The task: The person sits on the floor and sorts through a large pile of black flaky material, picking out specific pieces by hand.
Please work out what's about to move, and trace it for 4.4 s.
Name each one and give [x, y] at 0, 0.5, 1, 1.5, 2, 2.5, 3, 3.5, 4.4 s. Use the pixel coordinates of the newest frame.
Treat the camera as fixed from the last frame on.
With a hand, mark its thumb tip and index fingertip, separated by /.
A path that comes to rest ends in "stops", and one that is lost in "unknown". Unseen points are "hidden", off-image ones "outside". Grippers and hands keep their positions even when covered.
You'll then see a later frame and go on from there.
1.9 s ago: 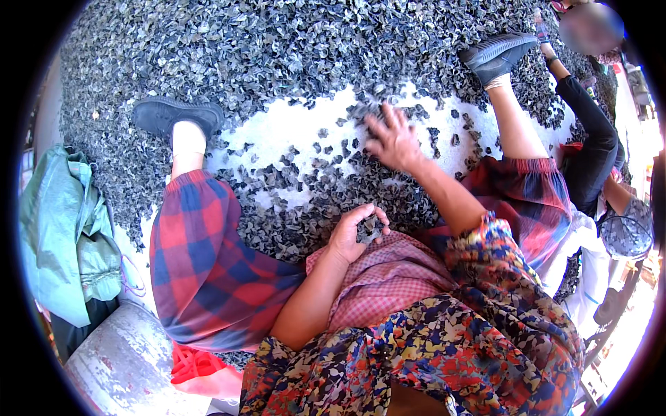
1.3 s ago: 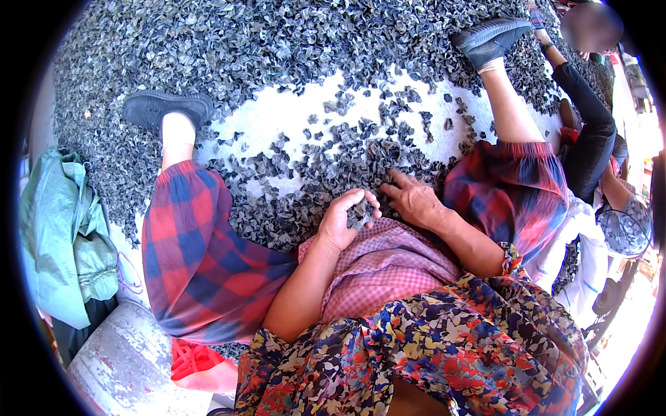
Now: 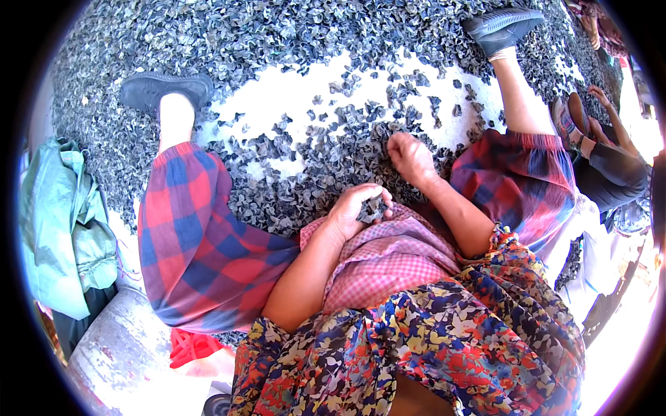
handful of black flakes: [373, 209] [364, 202] [372, 206] [362, 193] [384, 231] stops
left hand: [376, 186]/[386, 196] [364, 177]/[377, 186] [372, 179]/[388, 191] [356, 167]/[376, 172] [399, 208]/[407, 222] stops
right hand: [395, 151]/[393, 148] [385, 156]/[390, 150] [352, 158]/[353, 151] [378, 157]/[376, 151] [344, 180]/[323, 161] [346, 101]/[343, 77] [407, 139]/[395, 125] [392, 78]/[393, 66] [392, 167]/[387, 155]

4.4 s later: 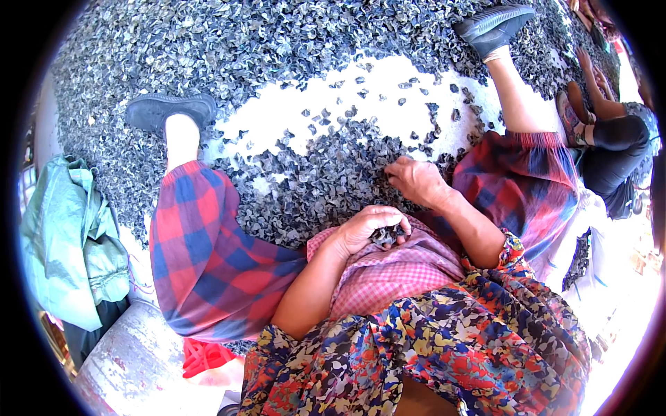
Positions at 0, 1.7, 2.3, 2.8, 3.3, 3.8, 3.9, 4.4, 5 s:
handful of black flakes: [386, 236] [352, 197] [361, 199] [371, 211] [382, 227] [380, 222] [381, 223] [379, 221] [356, 188]
left hand: [398, 215]/[407, 228] [340, 173]/[354, 173] [350, 177]/[366, 179] [369, 190]/[379, 195] [389, 210]/[398, 213] [388, 204]/[399, 210] [388, 204]/[399, 211] [386, 201]/[397, 209] [368, 179]/[368, 174]
right hand: [394, 177]/[389, 165] [356, 172]/[347, 165] [368, 117]/[372, 90] [427, 169]/[426, 160] [428, 173]/[416, 169] [413, 154]/[413, 146] [420, 147]/[419, 139] [412, 159]/[414, 146] [376, 163]/[362, 174]

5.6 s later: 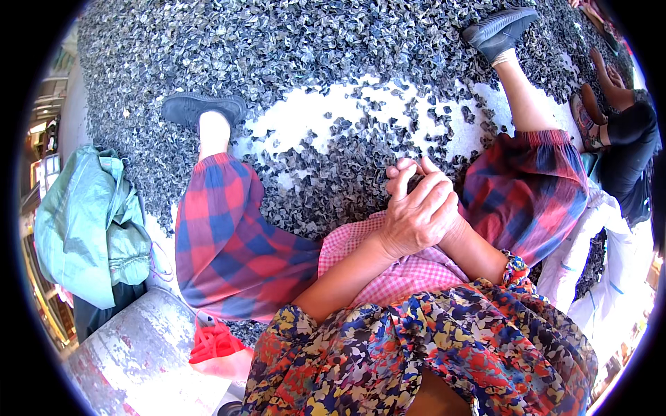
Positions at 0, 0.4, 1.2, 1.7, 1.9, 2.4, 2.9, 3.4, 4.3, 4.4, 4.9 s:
handful of black flakes: [473, 190] [540, 198] hidden hidden hidden hidden hidden hidden hidden hidden hidden
small bunch of black flakes: hidden hidden hidden [326, 165] [297, 172] [211, 193] [290, 182] hidden hidden hidden hidden
left hand: [423, 159]/[409, 160] [407, 148]/[407, 144] [342, 142]/[338, 129] [319, 168]/[319, 154] [287, 181]/[294, 158] [194, 199]/[213, 183] [277, 179]/[285, 171] [385, 186]/[386, 186] [335, 196]/[337, 194] [335, 198]/[338, 197] [368, 193]/[372, 194]
right hand: [422, 162]/[404, 167] [561, 171]/[544, 165] [571, 167]/[574, 150] [405, 182]/[416, 159] [358, 200]/[365, 174] [407, 122]/[414, 101] [358, 158]/[354, 137] [385, 40]/[392, 7] [442, 129]/[443, 117] [443, 109]/[447, 94] [434, 166]/[421, 151]

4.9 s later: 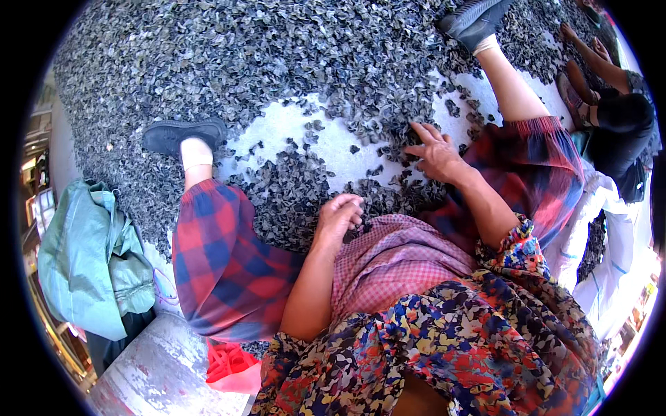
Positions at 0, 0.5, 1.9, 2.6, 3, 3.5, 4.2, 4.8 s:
small bunch of black flakes: hidden [356, 210] [350, 202] [353, 205] [350, 204] [341, 201] [338, 198] [333, 193]
left hand: [357, 201]/[361, 201] [359, 196]/[362, 193] [348, 191]/[353, 185] [354, 191]/[357, 185] [350, 188]/[355, 184] [327, 176]/[339, 175] [319, 175]/[335, 174] [318, 175]/[331, 174]
right hand: [422, 165]/[408, 151] [395, 148]/[389, 134] [367, 180]/[353, 166] [350, 148]/[344, 140] [344, 123]/[345, 117] [351, 140]/[348, 133] [335, 130]/[331, 131] [307, 113]/[305, 110]

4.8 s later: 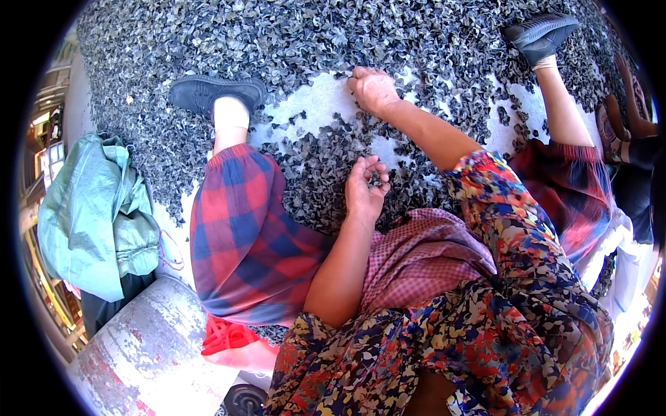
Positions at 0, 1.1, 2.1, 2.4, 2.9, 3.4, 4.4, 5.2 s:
small bunch of black flakes: [375, 180] [344, 167] [358, 178] [363, 175] [365, 176] [367, 174] [373, 179] [358, 173]
left hand: [361, 158]/[375, 159] [330, 152]/[339, 148] [352, 156]/[356, 157] [356, 155]/[360, 156] [360, 154]/[364, 157] [363, 155]/[368, 154] [371, 157]/[376, 157] [353, 151]/[357, 150]
right hand: [357, 91]/[354, 88] [441, 160]/[439, 132] [476, 124]/[485, 113] [496, 106]/[511, 97] [501, 100]/[516, 97] [431, 163]/[433, 138] [454, 168]/[455, 159] [407, 154]/[405, 147]

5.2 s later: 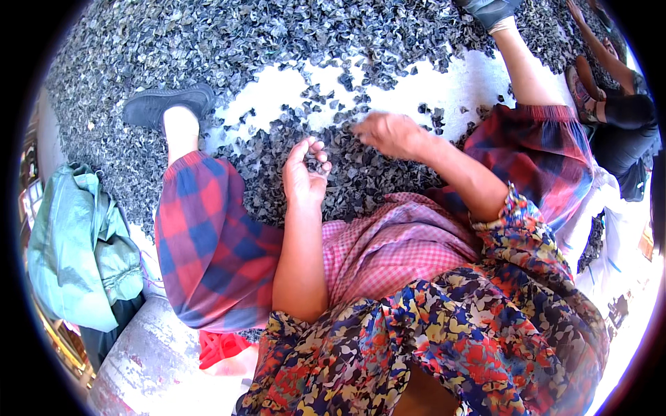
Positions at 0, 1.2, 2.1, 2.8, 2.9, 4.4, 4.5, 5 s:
small bunch of black flakes: [313, 162] hidden hidden [337, 162] [336, 162] [347, 179] [345, 176] [394, 219]
left hand: [305, 140]/[310, 139] [354, 156]/[355, 155] [357, 182]/[355, 181] [332, 146]/[334, 139] [330, 146]/[334, 138] [336, 160]/[347, 162] [335, 157]/[346, 160] [395, 197]/[409, 215]
right hand: [362, 136]/[361, 129] [450, 92]/[460, 74] [384, 141]/[381, 137] [444, 47]/[461, 42] [440, 45]/[459, 41] [400, 109]/[401, 94] [394, 110]/[396, 95] [295, 177]/[287, 152]

